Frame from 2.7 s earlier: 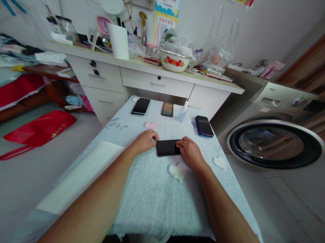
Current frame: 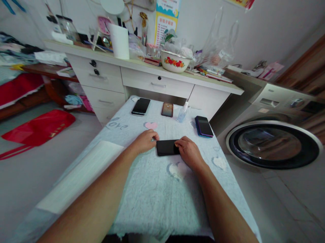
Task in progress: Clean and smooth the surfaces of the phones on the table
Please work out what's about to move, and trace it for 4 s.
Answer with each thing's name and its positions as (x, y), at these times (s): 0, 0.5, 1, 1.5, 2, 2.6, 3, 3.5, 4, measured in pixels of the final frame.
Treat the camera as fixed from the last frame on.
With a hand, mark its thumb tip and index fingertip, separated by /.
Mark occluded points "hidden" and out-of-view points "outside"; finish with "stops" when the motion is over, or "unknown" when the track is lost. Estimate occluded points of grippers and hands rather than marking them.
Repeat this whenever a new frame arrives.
small cleaning wipe: (177, 144) (177, 144) (177, 145) (176, 145) (176, 146) (179, 145) (178, 146) (171, 148) (174, 148)
right hand: (179, 145)/(174, 147) (179, 145)/(175, 147) (179, 145)/(174, 146) (179, 145)/(175, 147) (178, 146)/(174, 147) (181, 145)/(177, 147) (179, 146)/(175, 148) (173, 148)/(168, 149) (177, 148)/(173, 149)

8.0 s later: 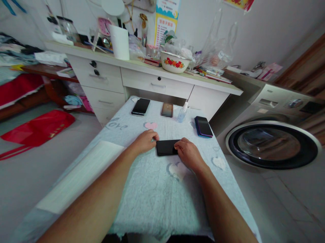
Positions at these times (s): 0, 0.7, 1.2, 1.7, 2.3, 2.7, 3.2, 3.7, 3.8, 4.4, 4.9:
small cleaning wipe: (176, 147) (169, 150) (174, 148) (177, 149) (166, 154) (175, 154) (186, 152) (191, 152) (191, 152) (178, 153) (186, 148)
right hand: (179, 148)/(174, 149) (172, 151)/(168, 152) (178, 149)/(173, 150) (180, 149)/(176, 151) (168, 154)/(164, 156) (179, 154)/(174, 157) (191, 153)/(186, 156) (196, 153)/(191, 155) (196, 153)/(191, 155) (182, 152)/(178, 155) (189, 148)/(185, 149)

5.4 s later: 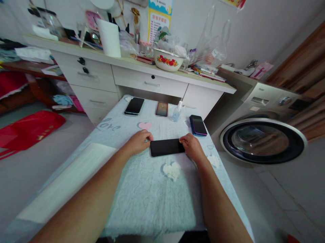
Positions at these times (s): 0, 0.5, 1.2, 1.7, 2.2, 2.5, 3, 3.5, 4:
small cleaning wipe: (181, 141) (184, 144) (182, 143) (180, 140) (170, 141) (162, 141) (156, 142) (153, 143) (152, 147)
right hand: (183, 141)/(179, 142) (187, 145)/(182, 145) (185, 143)/(181, 144) (181, 139)/(178, 141) (170, 140)/(168, 142) (163, 141)/(160, 144) (157, 141)/(154, 144) (156, 142)/(152, 144) (154, 147)/(149, 150)

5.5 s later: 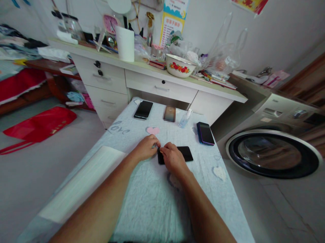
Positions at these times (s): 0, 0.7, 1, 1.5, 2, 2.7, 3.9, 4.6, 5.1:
small cleaning wipe: (162, 152) (167, 151) (163, 158) (163, 162) (171, 151) (168, 151) (170, 154) (179, 150) (173, 151)
right hand: (163, 151)/(159, 153) (168, 151)/(164, 153) (165, 158)/(161, 160) (167, 162)/(160, 163) (172, 151)/(168, 151) (170, 152)/(165, 153) (173, 155)/(167, 154) (180, 150)/(176, 151) (174, 151)/(170, 152)

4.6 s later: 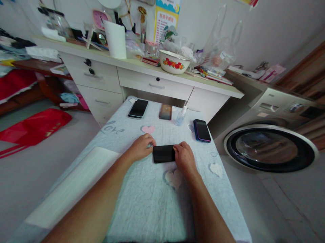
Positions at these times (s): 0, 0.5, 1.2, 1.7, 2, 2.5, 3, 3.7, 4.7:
small cleaning wipe: (175, 148) (169, 149) (178, 146) (182, 145) (183, 145) (181, 146) (172, 150) (162, 156) (164, 154)
right hand: (176, 148)/(172, 149) (170, 150)/(166, 150) (179, 146)/(175, 147) (183, 146)/(179, 146) (185, 146)/(181, 146) (183, 147)/(179, 147) (173, 150)/(169, 151) (165, 156)/(159, 158) (166, 155)/(161, 155)

